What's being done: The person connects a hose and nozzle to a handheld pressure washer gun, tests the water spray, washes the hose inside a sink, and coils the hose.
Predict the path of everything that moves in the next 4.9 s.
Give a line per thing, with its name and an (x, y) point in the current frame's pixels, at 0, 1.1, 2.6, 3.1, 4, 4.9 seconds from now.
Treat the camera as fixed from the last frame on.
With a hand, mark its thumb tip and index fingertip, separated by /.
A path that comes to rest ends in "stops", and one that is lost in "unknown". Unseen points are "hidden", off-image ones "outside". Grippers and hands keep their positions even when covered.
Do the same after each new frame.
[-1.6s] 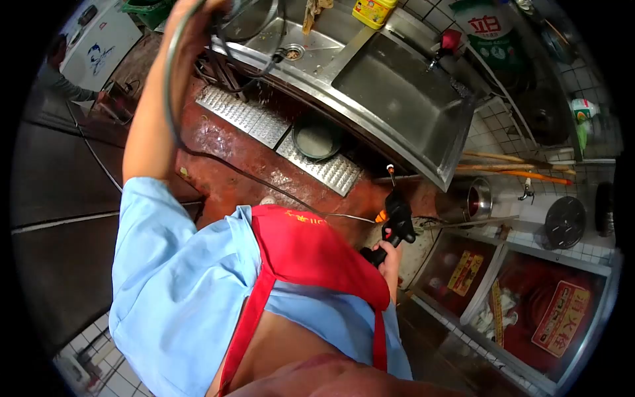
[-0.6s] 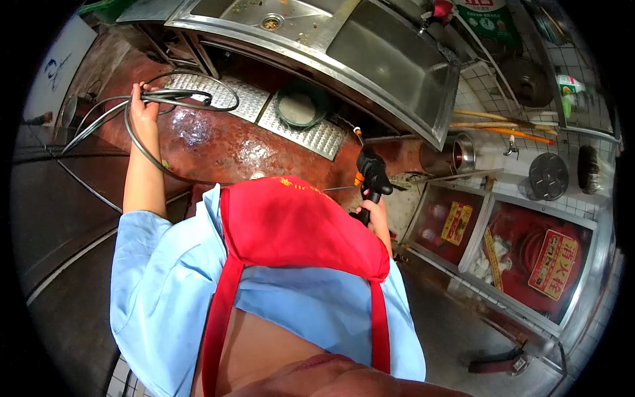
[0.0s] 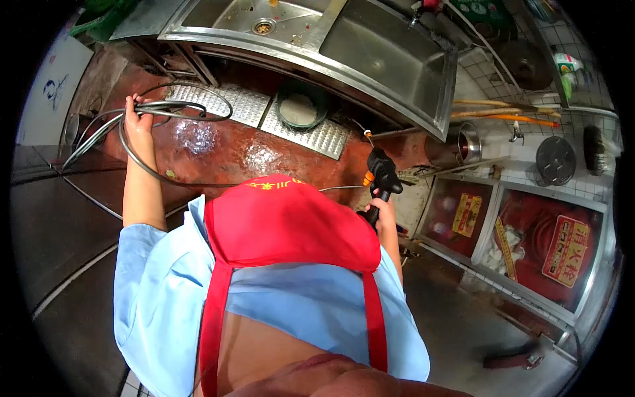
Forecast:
black pressure washer gun: (383, 173) (380, 178) (387, 168) (401, 169) (395, 170) (396, 174)
coiled grey hose: (151, 108) (140, 114) (152, 120) (151, 123) (137, 127) (138, 129)
left hand: (128, 98)/(134, 97) (116, 107)/(121, 109) (146, 117)/(140, 109) (141, 120)/(136, 113) (130, 120)/(127, 116) (117, 119)/(123, 120)
right hand: (372, 200)/(377, 192) (367, 195)/(371, 189) (379, 192)/(382, 186) (397, 185)/(397, 182) (400, 175)/(397, 177) (399, 181)/(397, 181)

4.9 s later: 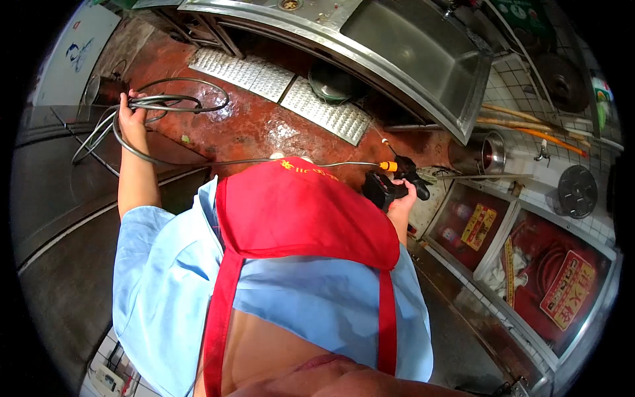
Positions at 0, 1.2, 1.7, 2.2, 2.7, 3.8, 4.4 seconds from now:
black pressure washer gun: (405, 174) (397, 171) (388, 164) (392, 169) (396, 173) (398, 176) (393, 171)
right hand: (406, 181)/(405, 181) (397, 177)/(396, 178) (388, 171)/(387, 171) (393, 177)/(392, 176) (397, 180)/(396, 181) (398, 182)/(395, 182) (394, 178)/(392, 177)

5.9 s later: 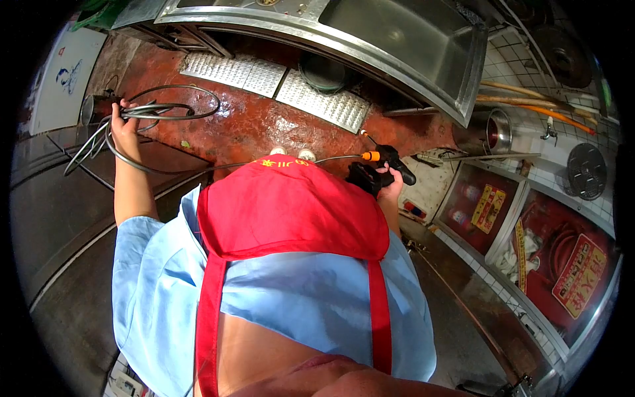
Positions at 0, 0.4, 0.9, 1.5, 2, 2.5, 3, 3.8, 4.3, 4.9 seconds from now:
black pressure washer gun: (389, 161) (389, 161) (390, 160) (391, 157) (391, 156) (394, 157) (395, 159) (400, 166) (401, 168) (399, 172)
left hand: (121, 108)/(123, 100) (125, 110)/(123, 100) (115, 102)/(123, 102) (116, 101)/(123, 101) (118, 98)/(126, 95) (118, 98)/(127, 95) (119, 98)/(127, 96) (129, 103)/(134, 99) (140, 104)/(137, 97) (136, 102)/(135, 100)
right hand: (391, 169)/(387, 164) (392, 169)/(388, 165) (391, 168)/(389, 165) (392, 167)/(389, 164) (394, 166)/(391, 164) (393, 167)/(393, 165) (394, 169)/(393, 168) (398, 177)/(398, 176) (397, 180)/(396, 178) (397, 185)/(396, 182)

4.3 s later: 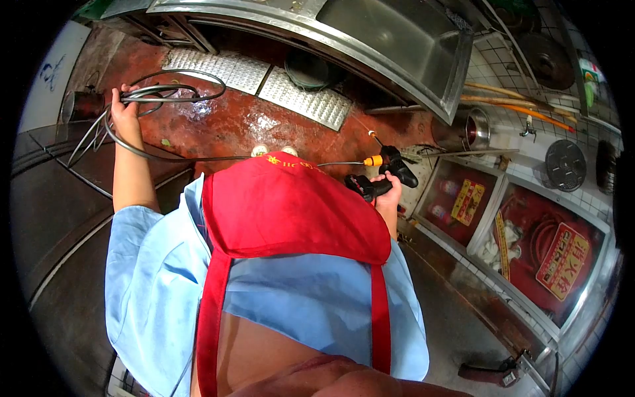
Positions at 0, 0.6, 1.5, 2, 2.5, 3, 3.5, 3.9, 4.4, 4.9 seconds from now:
left hand: (131, 94)/(129, 87) (128, 92)/(127, 89) (131, 94)/(129, 88) (130, 94)/(128, 88) (124, 92)/(130, 94) (117, 95)/(125, 90) (120, 94)/(125, 88) stops

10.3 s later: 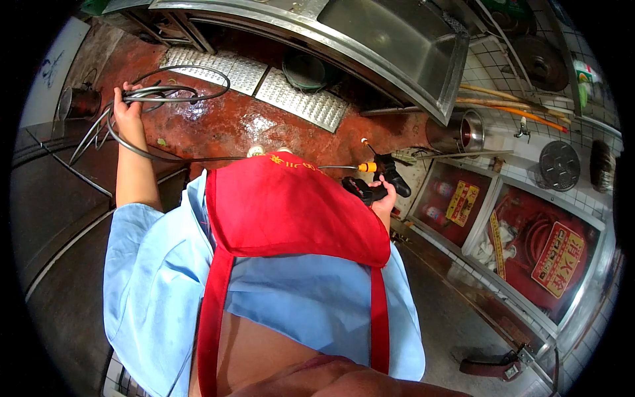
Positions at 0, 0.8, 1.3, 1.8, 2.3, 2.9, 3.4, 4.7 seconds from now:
black pressure washer gun: (386, 171) (388, 169) (387, 168) (386, 166) (387, 154) (389, 145) (381, 137) (203, 41)
coiled grey hose: (140, 95) (140, 95) (142, 96) (139, 93) (138, 97) (136, 111) (129, 124) (75, 116)
left hand: (129, 93)/(127, 84) (129, 94)/(127, 84) (117, 91)/(126, 84) (105, 89)/(117, 78) (105, 86)/(116, 76) (113, 90)/(124, 83) (104, 110)/(114, 101) (69, 104)/(74, 100)
right hand: (386, 182)/(384, 177) (384, 183)/(385, 181) (378, 181)/(381, 179) (378, 182)/(380, 181) (381, 168)/(383, 165) (381, 159)/(382, 155) (374, 153)/(375, 149) (206, 55)/(208, 51)

